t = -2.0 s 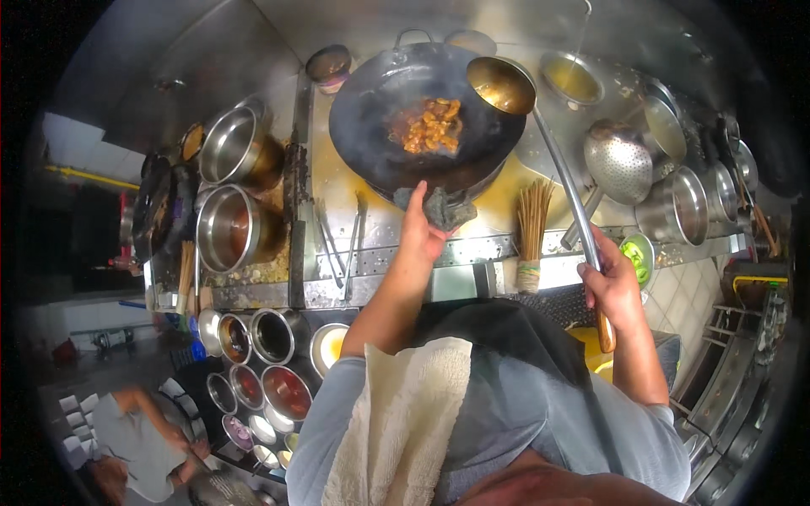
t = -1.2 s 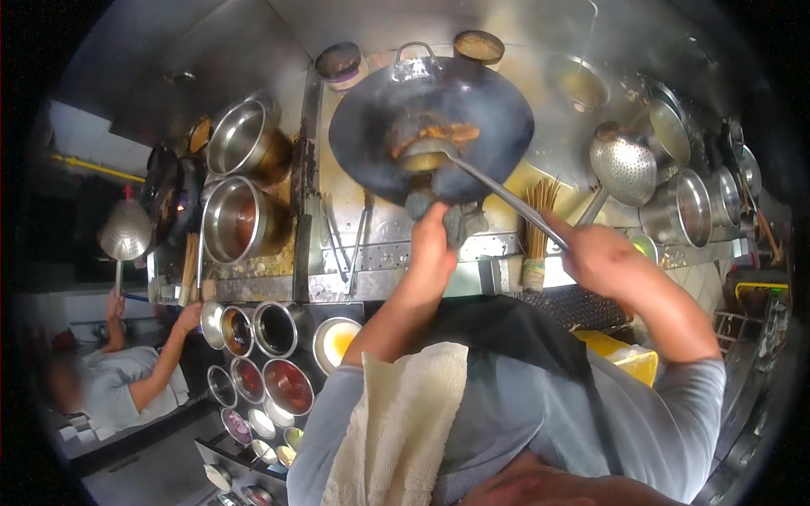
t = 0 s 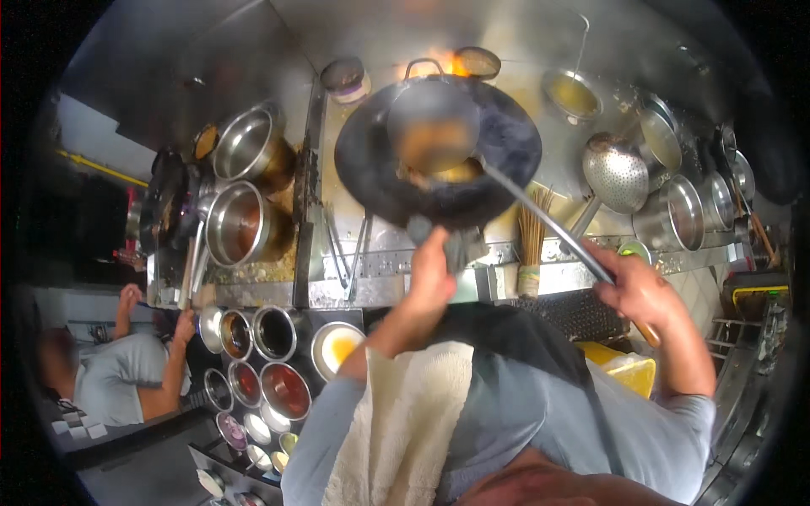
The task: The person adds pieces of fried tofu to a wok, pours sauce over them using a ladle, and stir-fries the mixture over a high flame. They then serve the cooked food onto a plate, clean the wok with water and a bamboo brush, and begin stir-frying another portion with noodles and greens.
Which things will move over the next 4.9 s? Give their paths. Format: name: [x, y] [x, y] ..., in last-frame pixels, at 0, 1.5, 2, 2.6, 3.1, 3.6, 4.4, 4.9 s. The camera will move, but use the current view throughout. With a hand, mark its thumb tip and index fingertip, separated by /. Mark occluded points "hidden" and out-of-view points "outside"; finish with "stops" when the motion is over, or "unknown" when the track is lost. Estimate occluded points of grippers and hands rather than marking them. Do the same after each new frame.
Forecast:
black wok: [438, 152] [542, 197] [692, 346] [635, 445] [629, 456] [634, 434] [642, 381] [631, 368]
long metal ladle with wooden grip: [521, 199] [631, 241] [663, 393] outside outside outside [597, 433] [618, 403]
dark gray cloth: [451, 243] [487, 298] [628, 358] [610, 391] [602, 411] [604, 390] [591, 359] [580, 342]
fried tofu pieces: [433, 142] [527, 185] [694, 337] [630, 493] outside stops
left hand: [448, 216]/[463, 209] [503, 298]/[507, 295] [636, 357]/[633, 357] [620, 393]/[611, 397] [610, 418]/[601, 417] [606, 401]/[596, 402] [599, 365]/[593, 363] [587, 349]/[581, 352]
right hand: [602, 284]/[589, 237] [593, 361]/[614, 332] [633, 425]/[635, 403] outside/[558, 503] outside outside [549, 460]/[563, 449] [573, 454]/[582, 431]

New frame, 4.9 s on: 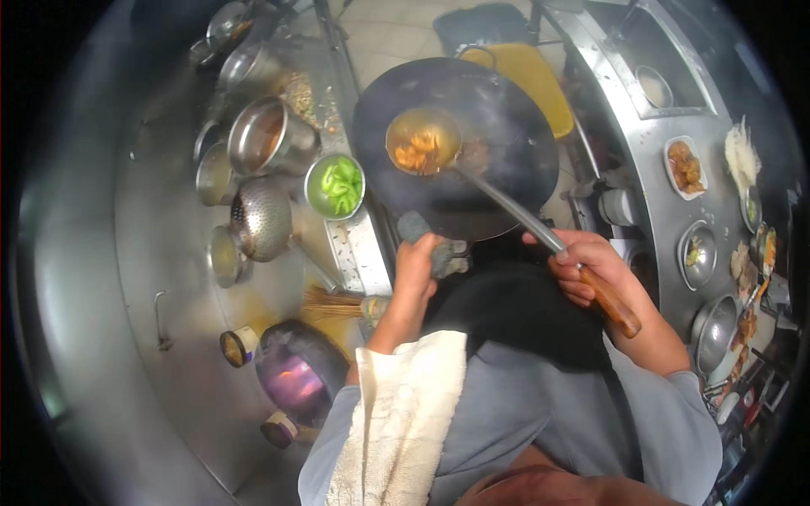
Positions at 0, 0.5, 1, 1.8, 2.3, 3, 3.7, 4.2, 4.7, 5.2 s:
black wok: [456, 148] [456, 145] [496, 116] [551, 128] [420, 201] [302, 416] [289, 393] [290, 401] [291, 394] [288, 393]
long metal ladle with wooden grip: [491, 194] [498, 204] [665, 190] [711, 240] [525, 122] [242, 358] [238, 338] [236, 258] [231, 267] [269, 321]
dark gray cloth: [434, 247] [437, 233] [429, 217] [491, 228] [486, 315] [370, 413] [356, 397] [361, 401] [344, 382] [347, 389]
left hand: [440, 236]/[448, 236] [443, 227]/[442, 234] [430, 201]/[440, 206] [486, 209]/[489, 212] [471, 309]/[481, 293] [357, 407]/[353, 397] [342, 394]/[342, 387] [341, 402]/[344, 389] [332, 388]/[332, 377] [335, 390]/[340, 381]
right hand: [568, 258]/[538, 240] [555, 258]/[530, 245] [657, 297]/[651, 251] [673, 319]/[695, 300] [646, 244]/[635, 240] [258, 343]/[248, 340] [264, 330]/[265, 325] [242, 234]/[244, 231] [239, 225]/[245, 236] [345, 275]/[312, 272]

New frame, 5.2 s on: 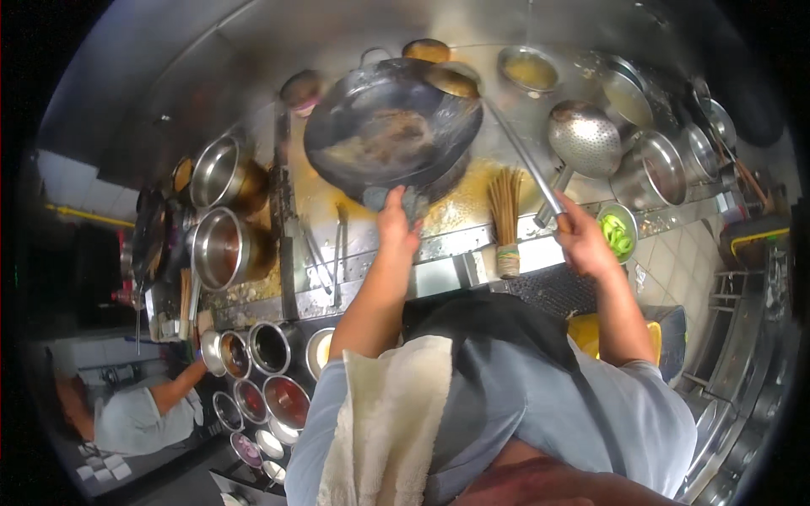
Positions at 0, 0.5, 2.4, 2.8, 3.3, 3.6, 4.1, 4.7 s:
long metal ladle with wooden grip: [504, 129] [540, 90] [549, 88] [557, 99] [476, 148] [368, 169] [353, 177] [357, 162]
dark gray cloth: [399, 201] [393, 251] [434, 281] [425, 283] stops
bamboo wok brush: [505, 221] [505, 221] [505, 221] [505, 221] [505, 221] [505, 221] [510, 208] [394, 125]
left hand: [399, 187]/[402, 189] [401, 226]/[404, 227] [430, 281]/[429, 261] [425, 201]/[422, 194] [446, 243]/[445, 234] [367, 233]/[371, 227] [296, 243]/[295, 218] [317, 226]/[321, 198]
right hand: [558, 234]/[556, 194] [556, 104]/[557, 109] [568, 94]/[568, 98] [600, 118]/[579, 117] [503, 197]/[503, 197] [422, 244]/[427, 227] [513, 257]/[518, 221] [422, 106]/[422, 106]

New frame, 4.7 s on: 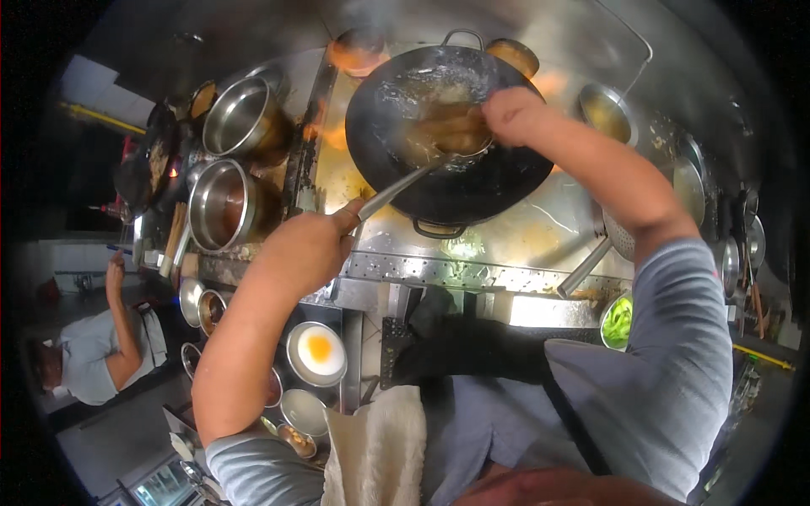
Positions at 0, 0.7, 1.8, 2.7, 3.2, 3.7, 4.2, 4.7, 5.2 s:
long metal ladle with wooden grip: [411, 178] [402, 176] [406, 172] [396, 160] [395, 161] [418, 185] [407, 175] [424, 159] [432, 146]
bamboo wok brush: [458, 129] [477, 106] [477, 115] [485, 125] [467, 126] [478, 114] [482, 133] [527, 46] [484, 121]
left hand: [343, 242]/[355, 206] [330, 249]/[350, 205] [333, 246]/[356, 204] [322, 238]/[344, 201] [319, 237]/[344, 197] [337, 249]/[351, 212] [327, 231]/[348, 195] [364, 234]/[348, 235] [410, 231]/[395, 238]
right hand: [498, 122]/[497, 121] [502, 114]/[502, 117] [523, 121]/[514, 110] [530, 125]/[522, 119] [516, 145]/[516, 134] [511, 122]/[509, 119] [521, 145]/[515, 137] [554, 101]/[562, 59] [546, 192]/[542, 136]

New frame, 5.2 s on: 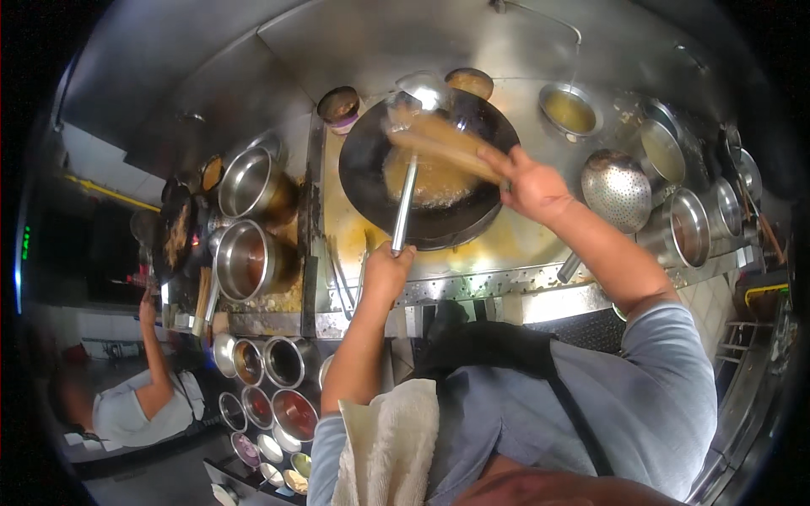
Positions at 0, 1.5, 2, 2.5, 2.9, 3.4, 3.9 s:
long metal ladle with wooden grip: [411, 175] [389, 202] [323, 258] [347, 245] stops
dark gray cloth: [447, 316] [447, 316] [447, 316] [447, 316] [447, 316] [424, 304] [418, 301]
bamboo wok brush: [449, 144] [493, 54] [463, 180] [447, 146] [473, 193] [457, 190] [470, 145]
left hand: [411, 252]/[400, 261] [365, 312]/[357, 321] [382, 350]/[378, 355] [387, 319]/[381, 325] [442, 314]/[425, 303] [410, 297]/[412, 295] [401, 303]/[410, 295]
right hand: [516, 189]/[498, 142] [547, 151]/[530, 93] [496, 178]/[488, 167] [473, 158]/[468, 151] [508, 193]/[487, 177] [484, 171]/[480, 165] [495, 143]/[498, 143]

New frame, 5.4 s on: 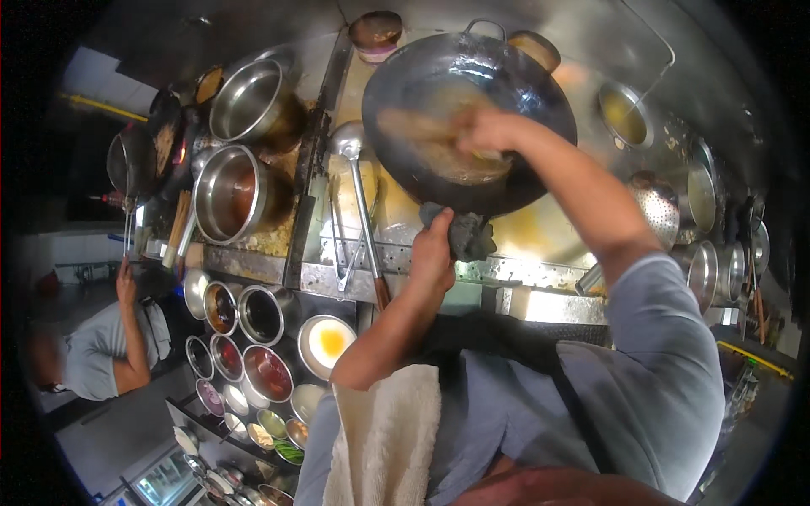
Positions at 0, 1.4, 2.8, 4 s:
bamboo wok brush: [428, 129] [474, 127] [508, 109] [502, 156]
right hand: [465, 162]/[453, 140] [512, 157]/[514, 143] [539, 124]/[534, 104] [531, 196]/[528, 171]

